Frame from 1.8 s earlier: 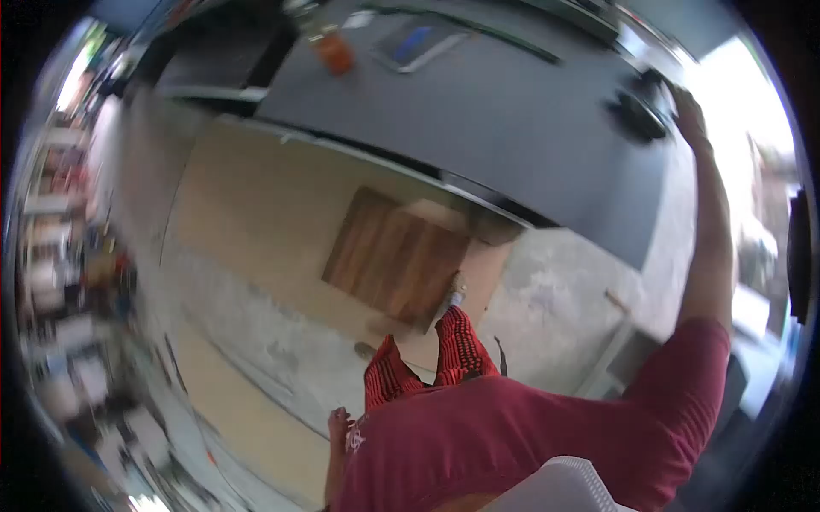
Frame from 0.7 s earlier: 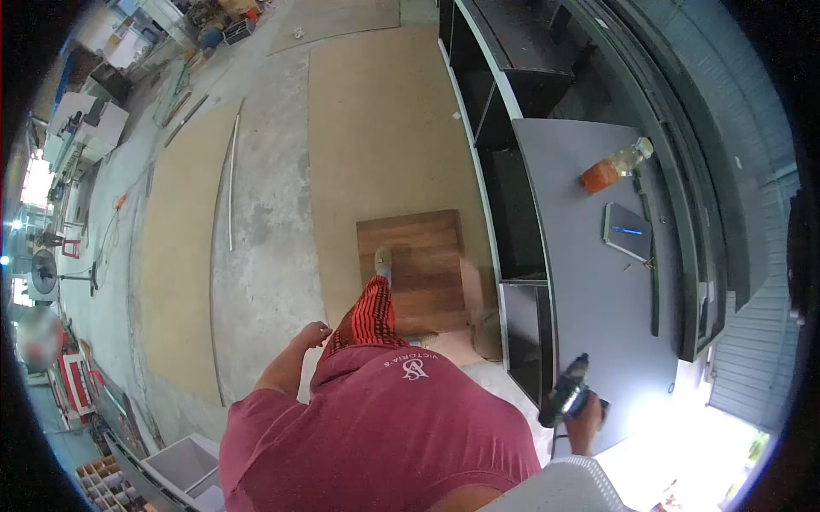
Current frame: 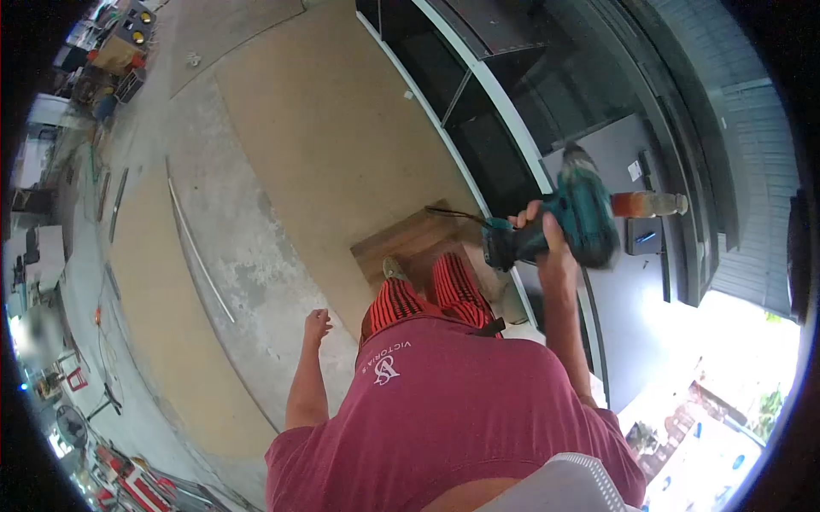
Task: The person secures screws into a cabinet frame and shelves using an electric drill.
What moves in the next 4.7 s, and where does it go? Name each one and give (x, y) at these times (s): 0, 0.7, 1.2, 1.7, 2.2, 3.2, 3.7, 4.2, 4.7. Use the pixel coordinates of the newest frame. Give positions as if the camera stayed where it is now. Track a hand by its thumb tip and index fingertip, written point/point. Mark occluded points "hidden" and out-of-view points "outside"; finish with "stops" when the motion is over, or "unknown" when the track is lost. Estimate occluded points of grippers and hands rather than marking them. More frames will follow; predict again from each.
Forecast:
teal and black cordless drill: (561, 225) (496, 110) (504, 101) (503, 105) (499, 100) (462, 38) (464, 41) (454, 32) (421, 5)
left hand: (327, 309)/(327, 311) (374, 144)/(372, 151) (486, 58)/(475, 53) (486, 58)/(464, 49) (486, 51)/(466, 48) (321, 102)/(314, 112) (328, 83)/(325, 91) (330, 46)/(327, 56) (333, 28)/(331, 39)
right hand: (549, 218)/(538, 217) (477, 51)/(476, 58) (476, 38)/(474, 45) (473, 40)/(471, 46) (468, 35)/(468, 43) outside outside outside outside

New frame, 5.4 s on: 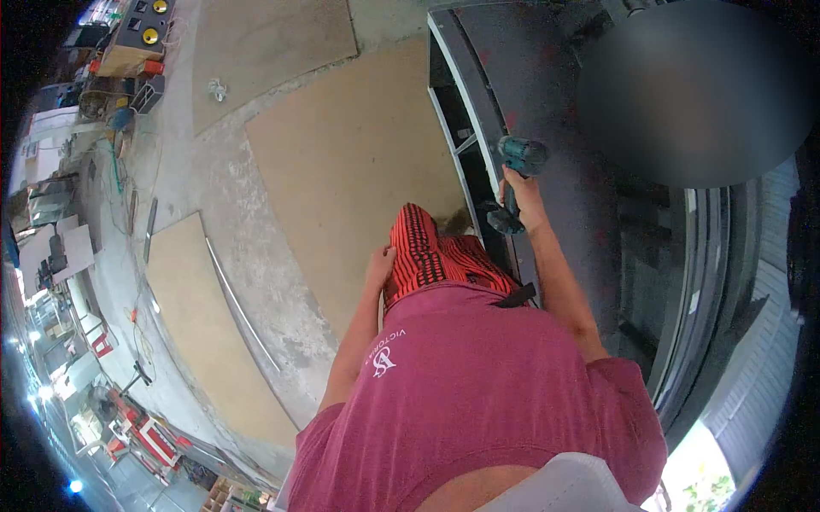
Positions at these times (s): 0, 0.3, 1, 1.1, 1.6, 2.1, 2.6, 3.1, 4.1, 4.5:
teal and black cordless drill: (518, 173) (523, 155) (490, 107) (470, 75) (443, 28) (455, 23) outside outside outside outside
left hand: (393, 248)/(388, 245) (378, 249)/(375, 249) (343, 164)/(342, 166) (332, 161)/(330, 164) (309, 168)/(312, 175) (305, 105)/(306, 114) (310, 41)/(310, 50) outside outside outside
right hand: (506, 168)/(504, 179) (514, 148)/(510, 156) (481, 102)/(477, 111) (461, 72)/(459, 80) (434, 24)/(434, 30) (444, 23)/(446, 33) outside outside outside outside

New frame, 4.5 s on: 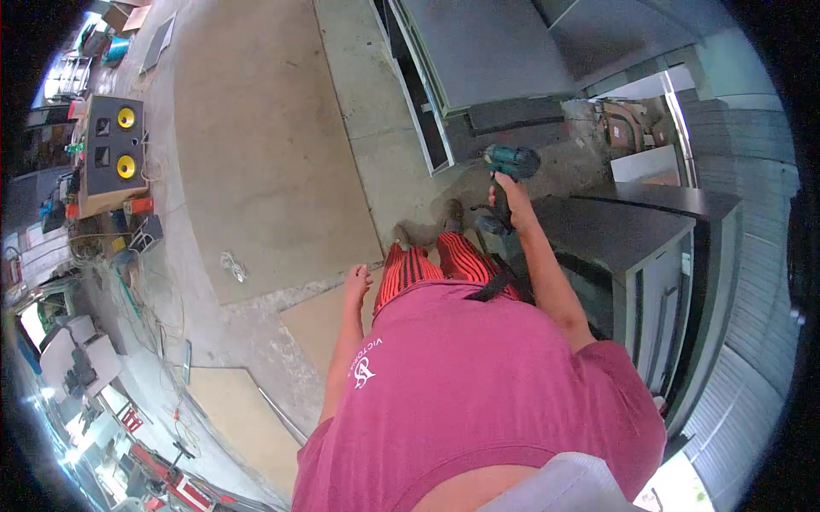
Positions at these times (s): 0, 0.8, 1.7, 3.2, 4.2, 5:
teal and black cordless drill: (507, 177) (569, 149) (485, 131) (325, 29) (278, 88) (336, 230)
red cloth rag: hidden hidden outside outside (454, 22) (697, 202)
left hand: (364, 265)/(364, 265) (377, 259)/(375, 261) (373, 238)/(372, 244) (277, 88)/(278, 92) outside (721, 207)/(720, 190)
right hand: (500, 172)/(495, 175) (562, 143)/(558, 149) (476, 140)/(478, 152) (320, 34)/(333, 33) (255, 89)/(262, 108) (326, 228)/(327, 237)

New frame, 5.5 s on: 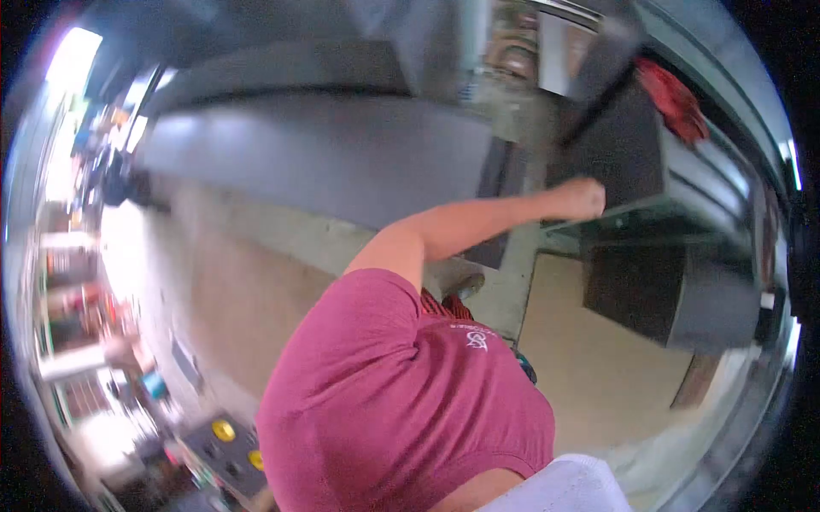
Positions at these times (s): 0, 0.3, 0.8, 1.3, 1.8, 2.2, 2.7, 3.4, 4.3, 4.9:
teal and black cordless drill: (525, 369) (460, 334) (300, 272) (233, 250) (179, 220) (186, 210) (188, 205) (192, 205) (210, 223) (247, 242)
left hand: (602, 215)/(591, 213) (378, 278)/(369, 294) (290, 366)/(295, 372) (287, 340)/(294, 341) (217, 310)/(222, 309) (226, 312)/(233, 313) (202, 311)/(209, 313) (194, 309)/(199, 311) (192, 291)/(197, 293) (196, 281)/(201, 284)
right hand: (522, 357)/(529, 349) (437, 328)/(447, 316) (301, 291)/(310, 290) (235, 261)/(239, 253) (181, 223)/(178, 210) (188, 213)/(185, 201) (190, 210)/(189, 196) (193, 211)/(193, 196) (211, 228)/(212, 212) (249, 252)/(247, 228)

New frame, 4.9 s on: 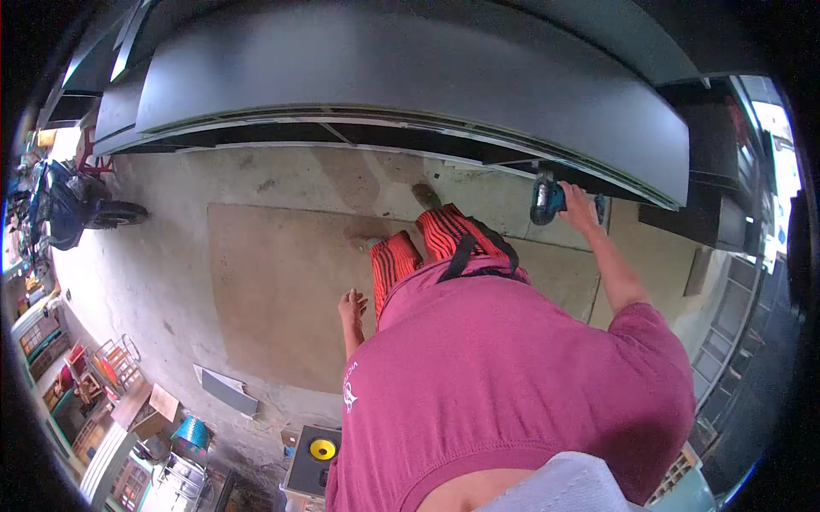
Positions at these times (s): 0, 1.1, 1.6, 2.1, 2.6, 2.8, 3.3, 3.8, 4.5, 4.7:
teal and black cordless drill: (552, 198) (553, 198) (419, 210) (266, 191) (161, 187) (129, 172) (131, 163) (128, 155) (124, 160) (122, 161)
left hand: (352, 286)/(355, 287) (374, 289)/(378, 288) (339, 338)/(345, 335) (304, 347)/(311, 343) (221, 310)/(230, 309) (187, 300)/(194, 297) (186, 297)/(193, 297) (168, 278)/(174, 276) (160, 280)/(165, 280) (154, 278)/(159, 278)
right hand: (561, 211)/(561, 181) (567, 204)/(566, 178) (438, 222)/(446, 196) (333, 225)/(348, 213) (162, 194)/(169, 194) (129, 178)/(136, 179) (126, 162)/(133, 163) (124, 158)/(130, 158) (120, 161)/(127, 162) (118, 163)/(126, 163)

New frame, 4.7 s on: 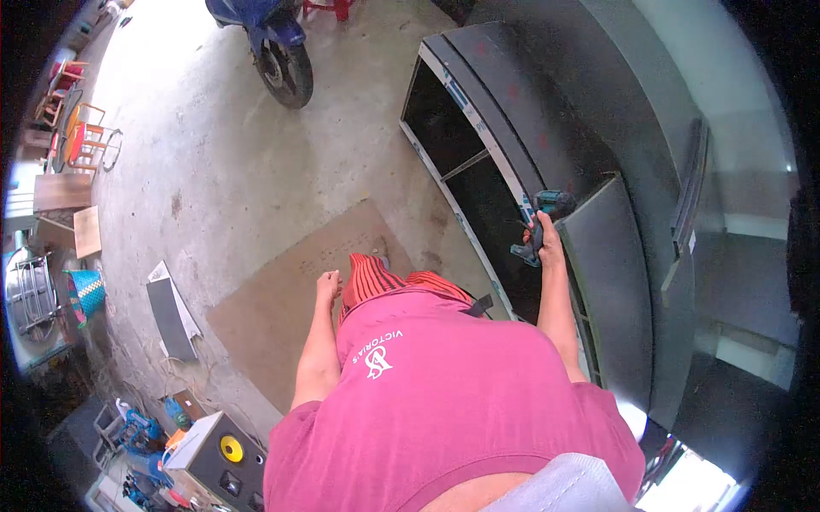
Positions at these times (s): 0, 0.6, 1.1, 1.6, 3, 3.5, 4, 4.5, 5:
teal and black cordless drill: (543, 218) (528, 217) (471, 187) (478, 173) (537, 152) (546, 147) (552, 151) (586, 125) (590, 121)
left hand: (337, 270)/(338, 273) (324, 260)/(325, 265) (318, 272)/(321, 276) (325, 275)/(327, 279) (350, 239)/(350, 243) (391, 204)/(388, 209) (395, 200)/(391, 206) (396, 204)/(392, 209) (392, 198)/(390, 203)
right hand: (540, 210)/(535, 216) (517, 217)/(525, 218) (475, 201)/(487, 179) (481, 188)/(494, 168) (533, 150)/(529, 157) (545, 144)/(538, 151) (549, 148)/(545, 155) (586, 118)/(580, 124) (591, 111)/(584, 118)

